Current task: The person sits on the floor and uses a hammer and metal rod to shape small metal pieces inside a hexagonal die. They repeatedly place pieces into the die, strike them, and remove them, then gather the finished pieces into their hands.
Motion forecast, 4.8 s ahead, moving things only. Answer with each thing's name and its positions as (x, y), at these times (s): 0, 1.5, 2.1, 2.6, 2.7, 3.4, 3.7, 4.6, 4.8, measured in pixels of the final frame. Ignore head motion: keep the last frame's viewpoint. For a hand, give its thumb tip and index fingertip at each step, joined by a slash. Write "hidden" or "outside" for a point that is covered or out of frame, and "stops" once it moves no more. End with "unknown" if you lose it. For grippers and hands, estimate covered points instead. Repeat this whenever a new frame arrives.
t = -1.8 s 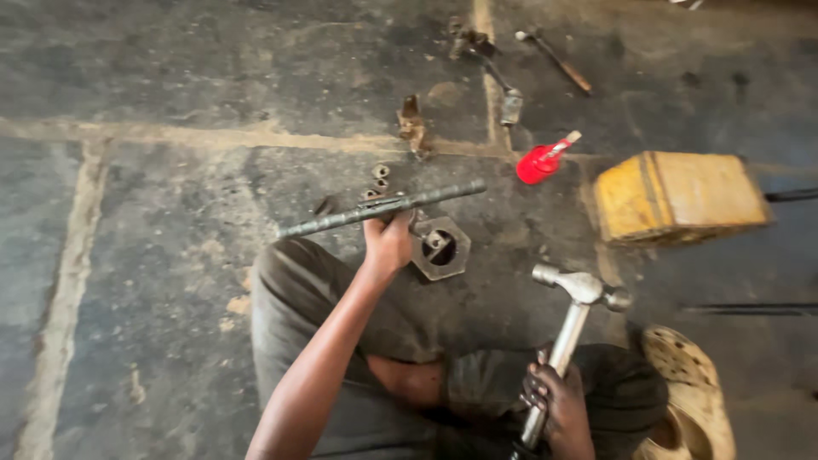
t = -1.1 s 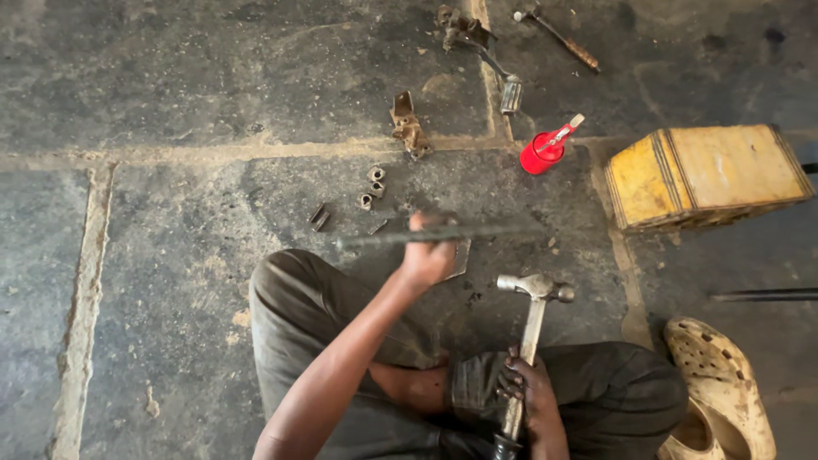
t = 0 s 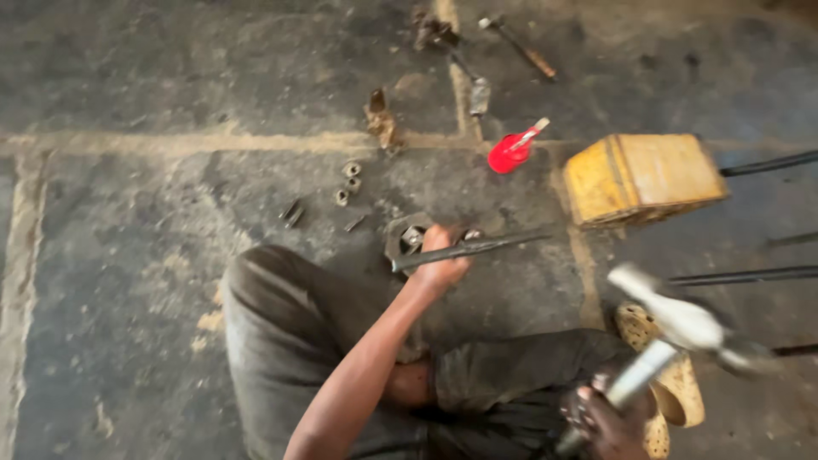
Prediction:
T-handle socket wrench: (447, 249) (101, 322) (164, 283) (148, 306) stops
ball-peen hammer: (636, 377) (485, 289) (479, 252) stops
small metal block with hole: (413, 236) (413, 236) (413, 236) (407, 242) (421, 238) (466, 222) stops
left hand: (472, 238)/(473, 230) (160, 255)/(156, 265) (177, 267)/(173, 270) (202, 244)/(176, 235) (248, 236)/(212, 221) (433, 267)/(409, 236) (437, 267)/(406, 241) (427, 256)/(399, 254) (432, 241)/(404, 241)
right hand: (584, 393)/(597, 381) (476, 270)/(484, 277) (469, 256)/(485, 259) (405, 248)/(411, 234) (418, 239)/(423, 228) (456, 247)/(460, 237) (457, 238)/(460, 229) (420, 308)/(426, 304) (406, 322)/(404, 323)

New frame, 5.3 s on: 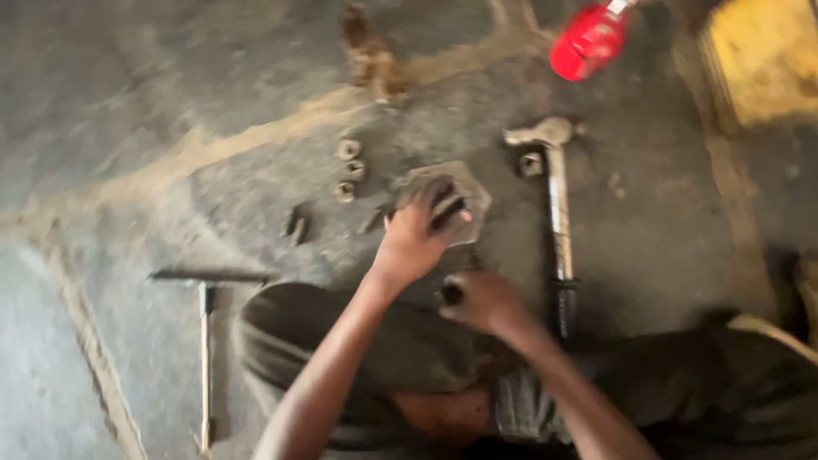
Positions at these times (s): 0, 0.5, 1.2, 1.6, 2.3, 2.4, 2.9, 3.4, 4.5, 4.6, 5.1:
hexagonal metal die: (446, 203) (426, 210) stops
handful of metal pins: hidden hidden hidden hidden (464, 282) (471, 286) (478, 277) (487, 271) (473, 357) (457, 341) (510, 387)
left hand: (458, 219)/(438, 191) (284, 213)/(248, 211) (327, 215)/(319, 197) (346, 226)/(338, 205) (381, 226)/(380, 203) (373, 220)/(373, 206) (401, 239)/(376, 210) (408, 250)/(378, 217) (394, 298)/(427, 271) (403, 319)/(444, 287) outside/(469, 391)
right hand: (446, 315)/(448, 289) (366, 212)/(356, 199) (388, 275)/(373, 256) (380, 263)/(379, 235) (465, 280)/(458, 265) (475, 282)/(464, 268) (496, 253)/(475, 259) (523, 247)/(484, 245) (500, 409)/(478, 299) outside/(508, 337) (561, 366)/(511, 303)

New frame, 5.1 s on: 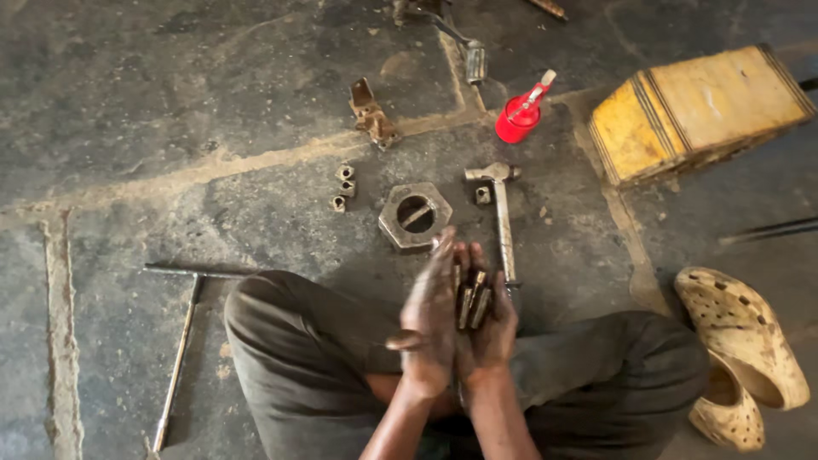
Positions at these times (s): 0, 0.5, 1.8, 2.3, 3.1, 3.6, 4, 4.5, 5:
small metal block with hole: (482, 195) (482, 195) (482, 195) (482, 195) (482, 195) (482, 195) (482, 195) (492, 197) (493, 219)
small metal block with hole: (337, 203) (337, 203) (337, 203) (337, 203) (337, 203) (337, 203) (337, 203) (347, 199) (326, 215)
handful of metal pins: (472, 302) (434, 308) (503, 297) (494, 297) (498, 302) (496, 286) (511, 195) (507, 219) (502, 250)
pair of metal pins: hidden hidden (430, 309) (425, 313) (427, 315) (409, 301) hidden hidden hidden
left hand: (386, 342)/(443, 252) (381, 280)/(431, 252) (344, 288)/(434, 226) (335, 304)/(426, 231) (336, 306)/(431, 237) (342, 275)/(415, 239) (308, 205)/(317, 223) (355, 202)/(336, 198) (309, 219)/(340, 206)
right hand: (506, 274)/(475, 245) (468, 284)/(478, 266) (593, 321)/(520, 245) (587, 318)/(509, 244) (584, 316)/(517, 255) (559, 282)/(516, 249) (497, 193)/(501, 191) (500, 200)/(502, 199) (515, 211)/(490, 206)

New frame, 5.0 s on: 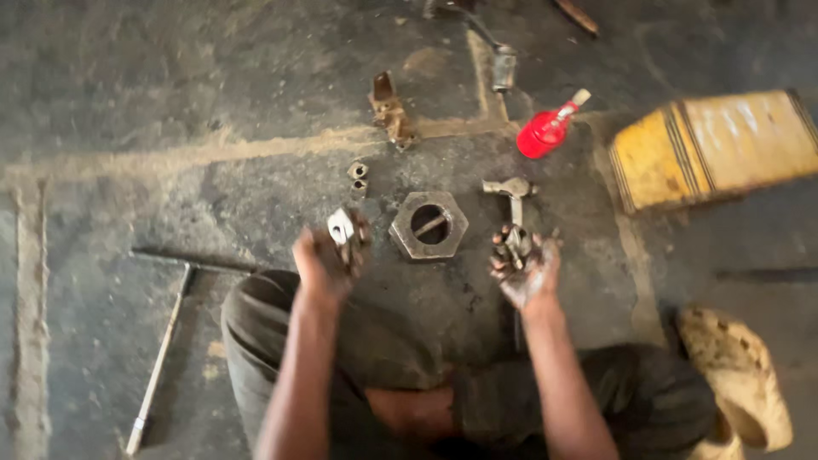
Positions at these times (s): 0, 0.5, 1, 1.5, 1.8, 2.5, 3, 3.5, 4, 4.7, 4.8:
small metal block with hole: (516, 240) (560, 373) (568, 385) (556, 386) (552, 384) hidden hidden (489, 336) (542, 368) (526, 356) (530, 356)
small metal block with hole: (340, 226) (462, 322) (445, 350) (422, 372) (415, 368) hidden hidden (423, 325) (455, 357) (440, 368) (439, 367)
small metal block with hole: (359, 188) (359, 188) (359, 188) (359, 188) (359, 188) hidden hidden (420, 282) (432, 312) (428, 325) (426, 324)
small metal block with hole: (358, 170) (358, 170) (358, 170) (358, 170) (358, 170) (373, 188) (376, 152) (509, 302) (529, 324) (514, 320) (516, 320)
handful of metal pins: (535, 283) (536, 337) (537, 343) (524, 345) (519, 344) hidden hidden hidden (516, 313) (521, 301) (522, 301)
pair of metal pins: hidden (454, 347) (454, 361) (439, 354) (435, 349) hidden hidden hidden (466, 332) (460, 342) (459, 341)
left hand: (320, 229)/(354, 215) (404, 302)/(462, 263) (407, 317)/(442, 295) (367, 331)/(437, 269) (361, 323)/(438, 266) (378, 201)/(359, 201) (370, 186)/(365, 196) (389, 281)/(430, 256) (418, 298)/(443, 258) (410, 308)/(447, 261) (408, 309)/(444, 260)
right hand: (542, 234)/(514, 225) (605, 338)/(549, 293) (607, 340)/(549, 296) (603, 345)/(532, 297) (596, 342)/(519, 294) (383, 198)/(377, 183) (371, 167)/(376, 147) (538, 305)/(511, 272) (571, 325)/(542, 278) (548, 321)/(531, 275) (540, 327)/(528, 274)

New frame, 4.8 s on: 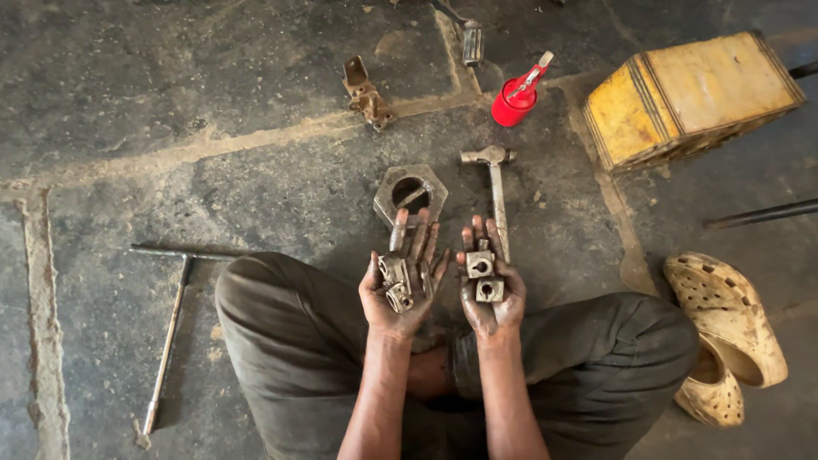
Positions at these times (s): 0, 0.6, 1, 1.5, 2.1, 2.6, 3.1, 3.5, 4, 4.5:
hexagonal metal die: (410, 195) (410, 195) (410, 195) (410, 195) (410, 195) (410, 195) (410, 195) (410, 195) (410, 195) (405, 147)
small metal block with hole: (489, 290) (487, 286) (490, 285) (491, 281) (471, 284) (481, 281) (439, 295) (438, 286) (437, 275) (437, 275)
small metal block with hole: (399, 298) (401, 297) (409, 283) (422, 271) (434, 272) (463, 269) hidden hidden hidden hidden
small metal block with hole: (392, 270) (399, 270) (409, 257) (418, 249) (429, 248) (463, 239) (448, 248) hidden hidden hidden
handful of metal pins: (483, 245) (497, 252) (502, 251) (501, 249) hidden hidden hidden hidden hidden (431, 191)
pair of metal pins: (422, 280) (415, 281) hidden hidden hidden hidden hidden hidden (398, 228) (398, 228)
left hand: (370, 251)/(404, 210) (377, 251)/(414, 212) (387, 255)/(407, 236) (409, 254)/(417, 233) (427, 261)/(421, 236) (461, 271)/(454, 244) (401, 270)/(400, 255) (408, 267)/(404, 247) (409, 240)/(375, 212) (402, 171)/(386, 160)
right hand: (499, 265)/(489, 221) (548, 256)/(487, 221) (550, 255)/(495, 219) (546, 255)/(496, 222) (512, 252)/(477, 236) (511, 251)/(485, 230) (463, 250)/(456, 240) (439, 253)/(441, 241) (434, 238)/(458, 200) (425, 175)/(440, 165)

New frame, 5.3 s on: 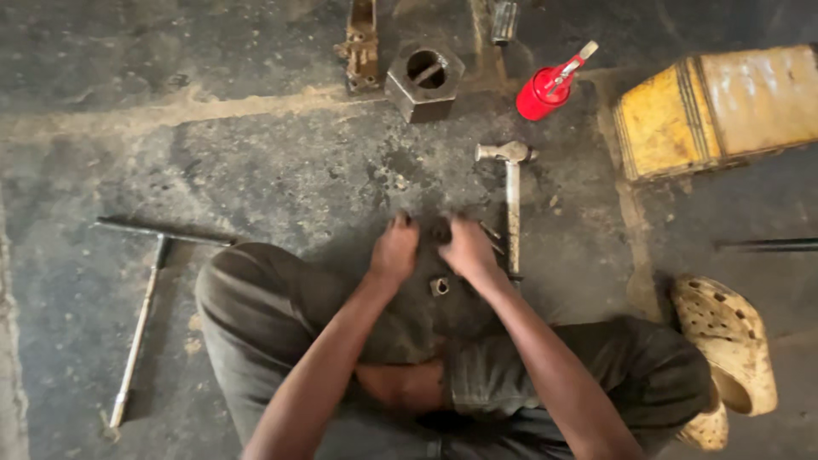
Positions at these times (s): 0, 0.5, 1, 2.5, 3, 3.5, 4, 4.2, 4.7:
small metal block with hole: (440, 286) (440, 286) (440, 286) (440, 286) (440, 286) (440, 286) (445, 269) (447, 263) (445, 262)
left hand: (407, 245)/(412, 224) (401, 234)/(411, 207) (351, 222)/(331, 194) (304, 192)/(318, 191) (309, 194)/(321, 194) (388, 235)/(368, 210) (451, 295)/(459, 282) (434, 276)/(440, 259) (433, 274)/(436, 251)
right hand: (442, 242)/(444, 213) (451, 229)/(438, 201) (456, 259)/(458, 244) (413, 242)/(406, 207) (454, 228)/(452, 193) (470, 238)/(470, 201) (496, 286)/(497, 267) (488, 273)/(481, 254) (482, 266)/(465, 246)

